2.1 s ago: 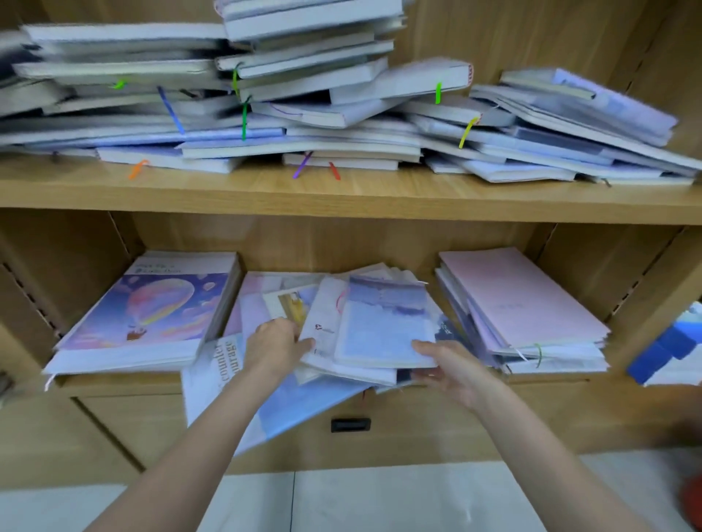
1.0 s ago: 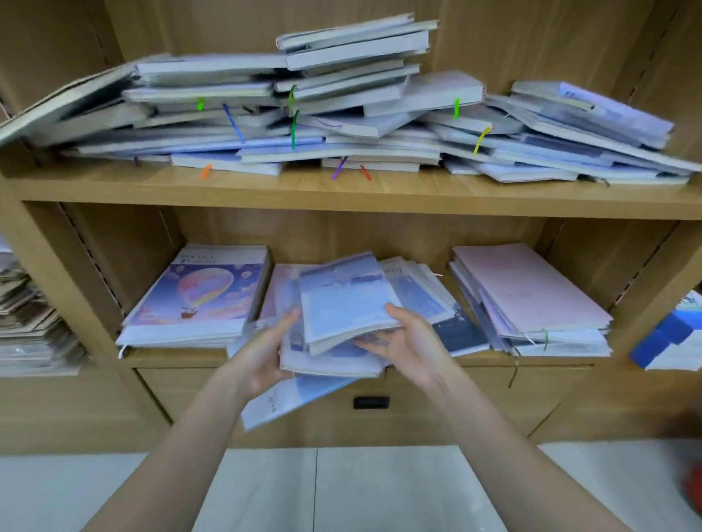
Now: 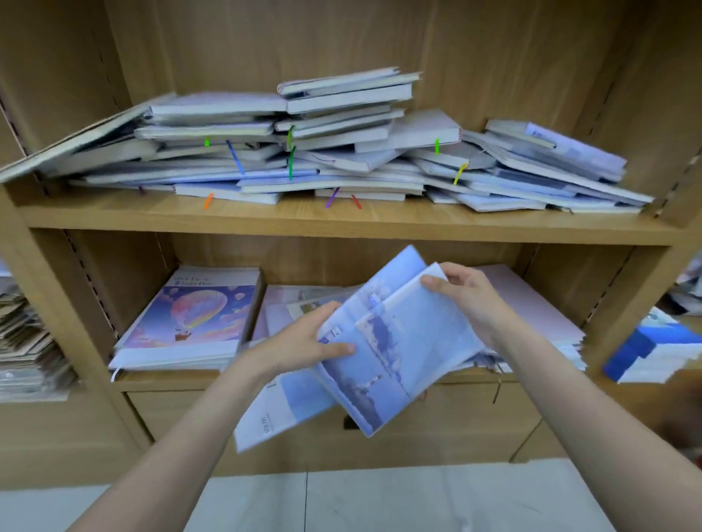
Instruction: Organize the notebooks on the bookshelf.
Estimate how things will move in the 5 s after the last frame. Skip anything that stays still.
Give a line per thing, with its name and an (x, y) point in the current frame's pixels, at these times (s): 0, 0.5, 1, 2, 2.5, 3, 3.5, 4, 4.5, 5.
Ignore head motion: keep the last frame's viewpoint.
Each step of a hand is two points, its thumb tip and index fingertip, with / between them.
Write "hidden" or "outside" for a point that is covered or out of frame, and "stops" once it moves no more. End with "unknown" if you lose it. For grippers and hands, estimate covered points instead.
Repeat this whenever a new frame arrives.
blue lighthouse notebook: (404, 349) (547, 173) (483, 111) (492, 131) stops
blue and white seaside notebook: (367, 302) (443, 142) (457, 126) (473, 132) stops
Country landscape notebook: (313, 307) (313, 307) (313, 307) (381, 323) (433, 326) (446, 327) (429, 329) (386, 347) (497, 284) (532, 304)
white notebook with purple stripe: hidden hidden hidden (334, 301) (356, 319) (363, 314) (361, 361) (385, 369) (504, 304) hidden
left hand: (360, 339)/(363, 317) (447, 210)/(439, 188) (370, 219)/(385, 183) (365, 371)/(363, 364) (330, 322)/(328, 320) (336, 309)/(327, 307) (313, 343)/(305, 348) (351, 345)/(340, 343) (473, 293)/(452, 288) (416, 335)/(412, 305)
right hand: (420, 278)/(420, 282) (504, 277)/(492, 247) (495, 118)/(492, 122) (381, 345)/(382, 343) (465, 342)/(463, 323) (482, 344)/(476, 323) (462, 349)/(458, 327) (416, 369)/(426, 345) (557, 293)/(564, 279) (518, 317)/(515, 303)

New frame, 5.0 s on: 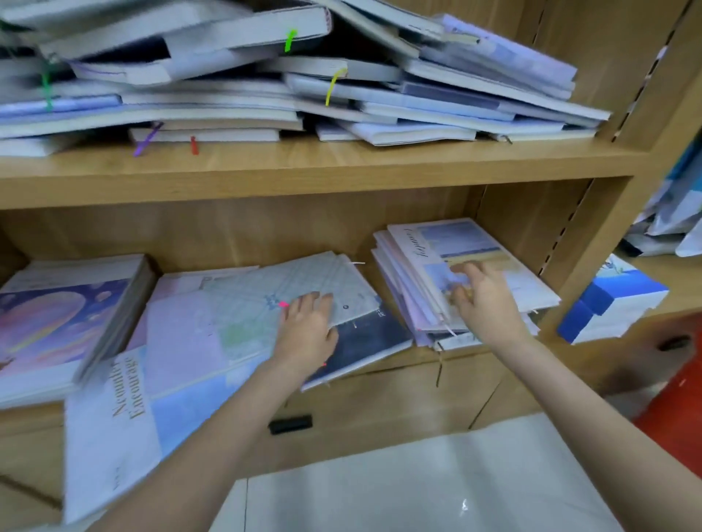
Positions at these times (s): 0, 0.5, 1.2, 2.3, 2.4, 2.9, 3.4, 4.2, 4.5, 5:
green plaid notebook: (285, 302) (253, 303) (259, 300) (357, 308) (319, 299) (300, 352) (340, 351) (366, 307) stops
lavender notebook: (184, 338) (175, 322) (177, 323) (169, 279) (155, 303) (188, 281) (254, 368) (304, 355) (268, 310) (326, 409)
left hand: (335, 320)/(330, 283) (237, 356)/(228, 319) (192, 356)/(220, 315) (90, 298)/(98, 284) (82, 306)/(87, 292) (129, 330)/(144, 300) (261, 356)/(250, 333) (237, 424)/(248, 358) (185, 307)/(172, 300) (174, 328)/(180, 308)
right hand: (456, 285)/(454, 267) (311, 335)/(307, 292) (334, 315)/(299, 290) (400, 257)/(394, 241) (370, 269)/(359, 244) (380, 355)/(374, 324) (350, 350)/(335, 360) (397, 407)/(351, 363) (360, 339)/(354, 306) (367, 323)/(358, 319)

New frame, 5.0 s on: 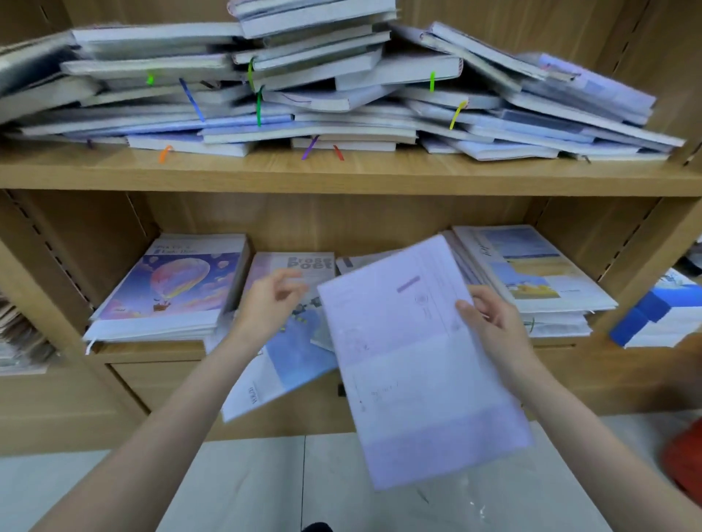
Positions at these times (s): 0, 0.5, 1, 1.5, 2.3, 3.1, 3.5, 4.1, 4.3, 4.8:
green plaid notebook: (325, 332) (330, 327) (371, 326) (343, 331) (421, 364) (368, 343) (300, 339) (322, 343) (322, 343) hidden
lavender notebook: (422, 360) (393, 312) (421, 300) (398, 310) (432, 345) (313, 261) (241, 267) hidden hidden hidden
blue railway-crossing notebook: (280, 353) (278, 335) (285, 334) (290, 248) (409, 275) (372, 281) (291, 284) (297, 292) stops
navy and white notebook: (387, 263) (387, 263) (387, 263) (387, 263) (387, 263) (387, 263) (387, 263) (394, 292) stops
left hand: (298, 290)/(300, 276) (313, 383)/(309, 338) (282, 415)/(301, 362) (263, 279)/(260, 275) (330, 288)/(331, 263) (333, 317)/(323, 308) (271, 340)/(269, 305) (280, 332)/(289, 305) (276, 333)/(273, 305) (225, 375)/(249, 329)
right hand: (455, 300)/(449, 295) (374, 372)/(384, 325) (457, 335)/(422, 313) (418, 364)/(400, 342) (462, 304)/(484, 291) (403, 320)/(407, 305) (334, 317)/(340, 305) (378, 316)/(403, 327) (366, 299)/(383, 309) (332, 338)/(336, 315)

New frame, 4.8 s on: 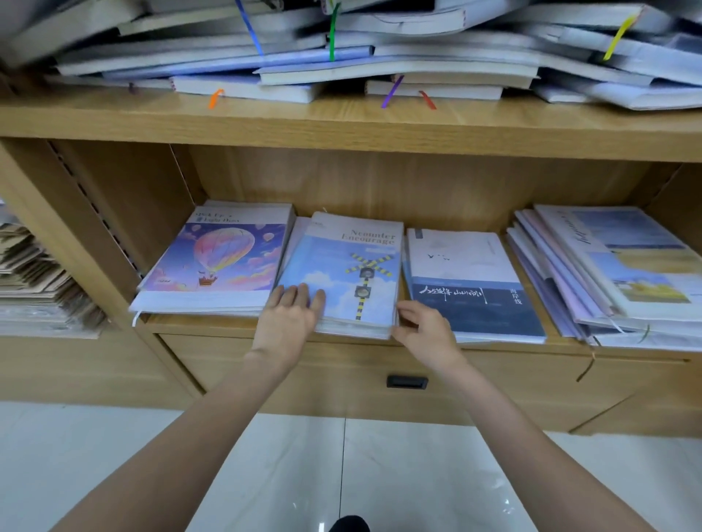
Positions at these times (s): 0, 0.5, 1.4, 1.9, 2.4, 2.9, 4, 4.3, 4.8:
blue railway-crossing notebook: (346, 271) (369, 267) stops
left hand: (272, 358)/(298, 310) (378, 239)/(405, 208) (477, 60)/(497, 1) (566, 91)/(596, 44) (487, 104)/(545, 35) (662, 0)/outside outside outside outside
right hand: (391, 328)/(395, 302) (579, 225)/(586, 191) outside outside outside outside outside outside outside

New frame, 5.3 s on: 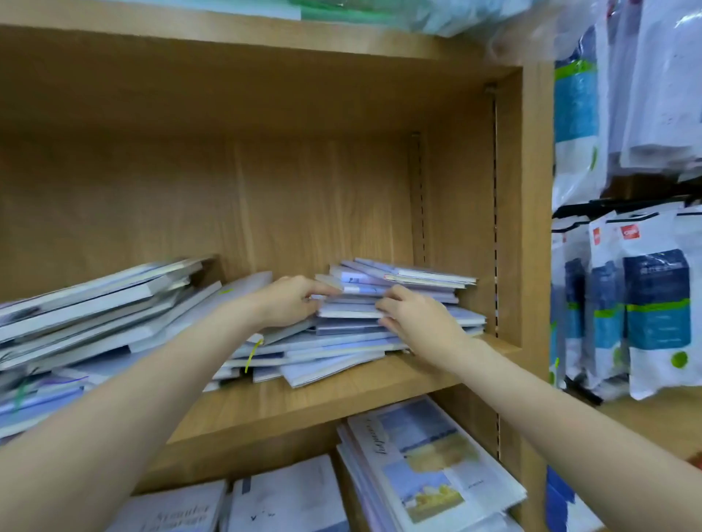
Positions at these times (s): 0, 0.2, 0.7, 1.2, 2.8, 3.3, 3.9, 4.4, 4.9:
Scenery notebook: (378, 310) (374, 306) (363, 291) (401, 325) outside outside outside stops
gray notebook with yellow ribbon: (283, 329) (283, 329) (283, 329) (283, 329) (283, 329) (283, 329) (283, 329) (254, 326) (265, 349)
left hand: (319, 302)/(343, 291) (335, 302)/(347, 296) (335, 329)/(328, 300) (331, 369)/(355, 310) outside outside/(231, 531) (210, 372)/(232, 346) (206, 370)/(227, 338) (223, 370)/(238, 344)
right hand: (383, 316)/(380, 306) (413, 310)/(389, 302) (428, 278)/(406, 285) (409, 314)/(428, 316) outside/(318, 512) outside/(347, 519) (298, 373)/(310, 341) (254, 347)/(262, 324) (336, 378)/(321, 352)

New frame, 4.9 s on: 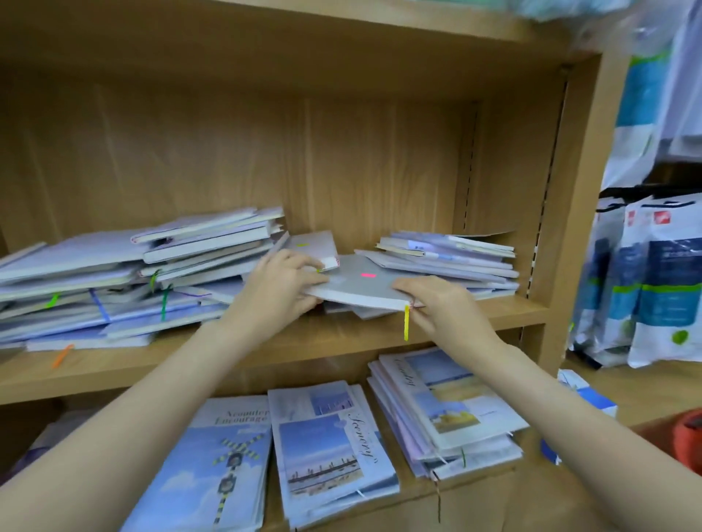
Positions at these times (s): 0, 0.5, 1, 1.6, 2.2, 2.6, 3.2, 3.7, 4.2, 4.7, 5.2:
gray notebook with yellow ribbon: (362, 283) (327, 262) (438, 162) (467, 239) (497, 237) (497, 237) (497, 237) (497, 237) (497, 237) (497, 237) hidden
thin gray notebook with pink sticker: (428, 267) (428, 267) (428, 267) (428, 267) (453, 247) (462, 289) (446, 232) (479, 228) (479, 228) (479, 228) hidden
navy and white notebook: (441, 281) (441, 281) (441, 281) (441, 281) (441, 281) (441, 281) (441, 281) (442, 282) (433, 272) (414, 272) (444, 235)
left hand: (314, 299)/(324, 280) (230, 249)/(226, 216) (337, 273)/(347, 242) (394, 296)/(410, 268) (407, 262)/(415, 227) (389, 302)/(390, 302) (392, 273)/(390, 270) (411, 273)/(406, 258) (412, 247)/(412, 236) (405, 247)/(403, 233) (393, 221)/(391, 211)
right hand: (408, 312)/(394, 292) (392, 298)/(392, 278) (500, 177)/(509, 166) (500, 258)/(502, 244) (503, 235)/(500, 234) (518, 317)/(512, 305) (489, 243)/(467, 221) (482, 296)/(474, 285) (481, 275)/(474, 265) (473, 291)/(472, 290) (501, 193)/(491, 193)

